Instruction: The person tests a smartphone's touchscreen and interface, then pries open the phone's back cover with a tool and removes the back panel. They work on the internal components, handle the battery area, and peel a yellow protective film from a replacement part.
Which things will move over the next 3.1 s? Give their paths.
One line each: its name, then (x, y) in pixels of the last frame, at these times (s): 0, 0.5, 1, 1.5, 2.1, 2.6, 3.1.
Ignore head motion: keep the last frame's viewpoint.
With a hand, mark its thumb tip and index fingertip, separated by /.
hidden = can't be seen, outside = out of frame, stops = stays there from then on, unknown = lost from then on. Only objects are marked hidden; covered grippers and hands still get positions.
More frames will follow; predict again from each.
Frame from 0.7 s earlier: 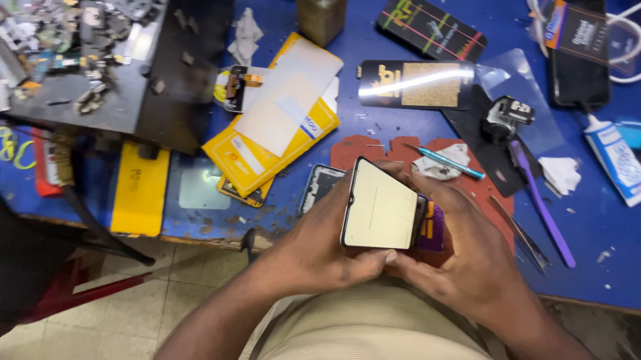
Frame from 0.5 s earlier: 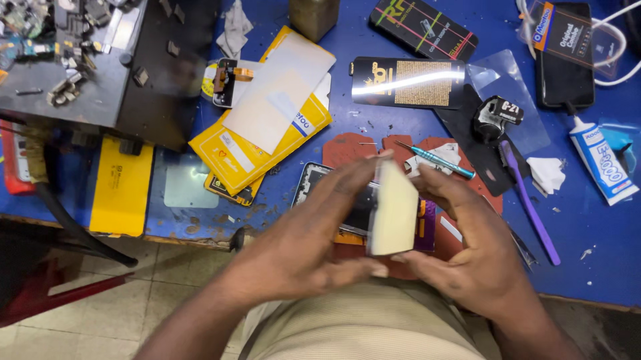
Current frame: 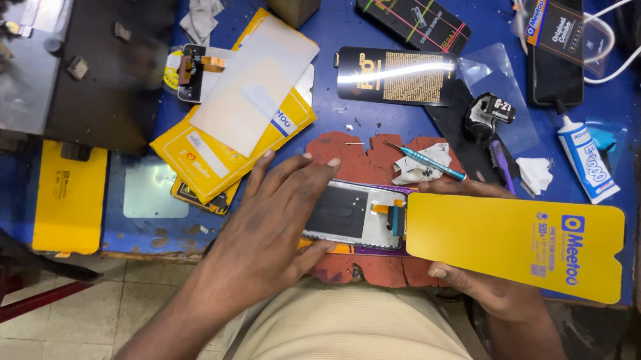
phone screen with yellow backing film: (513, 243) (507, 241) (498, 242) (496, 240) (498, 239) (499, 235) (429, 140)
left hand: (329, 247)/(330, 163) (381, 233)/(380, 201) (370, 217)/(372, 204) (369, 215)/(369, 206) (371, 215)/(368, 208) (374, 209)/(370, 189) (370, 202)/(369, 182)
right hand: (425, 267)/(452, 190) (430, 269)/(462, 188) (412, 266)/(426, 198) (406, 267)/(420, 198) (412, 266)/(426, 199) (416, 260)/(438, 189) (498, 187)/(507, 165)

